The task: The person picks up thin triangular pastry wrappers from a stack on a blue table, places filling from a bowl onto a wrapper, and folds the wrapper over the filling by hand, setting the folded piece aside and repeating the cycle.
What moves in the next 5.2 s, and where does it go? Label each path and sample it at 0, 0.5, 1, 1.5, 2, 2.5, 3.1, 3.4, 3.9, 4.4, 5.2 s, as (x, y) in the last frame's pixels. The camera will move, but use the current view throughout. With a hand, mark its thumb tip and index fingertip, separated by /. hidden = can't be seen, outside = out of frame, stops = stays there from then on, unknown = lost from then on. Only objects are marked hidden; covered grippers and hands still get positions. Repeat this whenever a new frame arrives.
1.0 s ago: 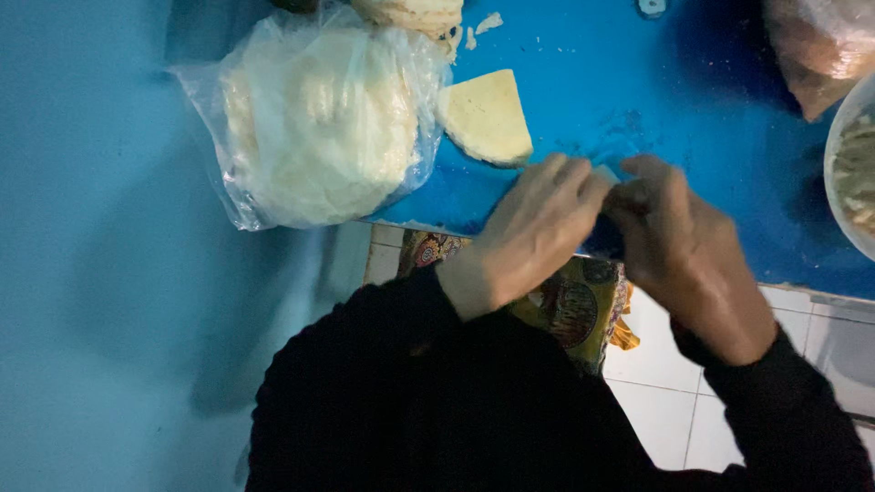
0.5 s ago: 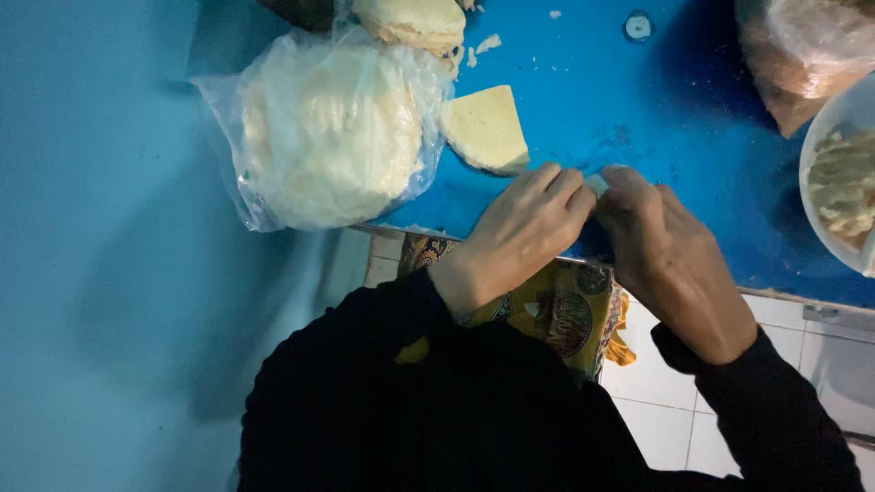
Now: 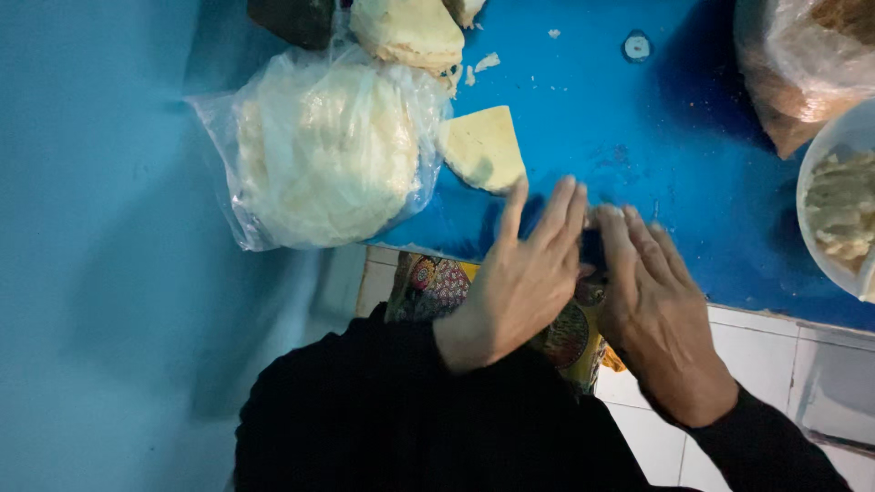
thin triangular pastry wrapper: (484, 148) (484, 148) (483, 138) (486, 138) (653, 84) (589, 236) stops
left hand: (577, 266)/(568, 218) (489, 172)/(473, 137) (446, 156)/(455, 139) (477, 181)/(481, 161) (495, 195)/(496, 167) (556, 288)/(565, 260) (556, 285)/(566, 256) (556, 285)/(569, 254) (554, 284)/(570, 260) (553, 279)/(569, 259) (549, 278)/(570, 258)
right hand: (615, 260)/(611, 206) (655, 113)/(655, 73) (506, 157)/(504, 86) (501, 147)/(506, 67) (674, 87)/(708, 45) (792, 274)/(843, 223) (810, 266)/(829, 265) (747, 273)/(760, 253) (609, 235)/(585, 192) (617, 235)/(593, 194) (616, 243)/(581, 197)

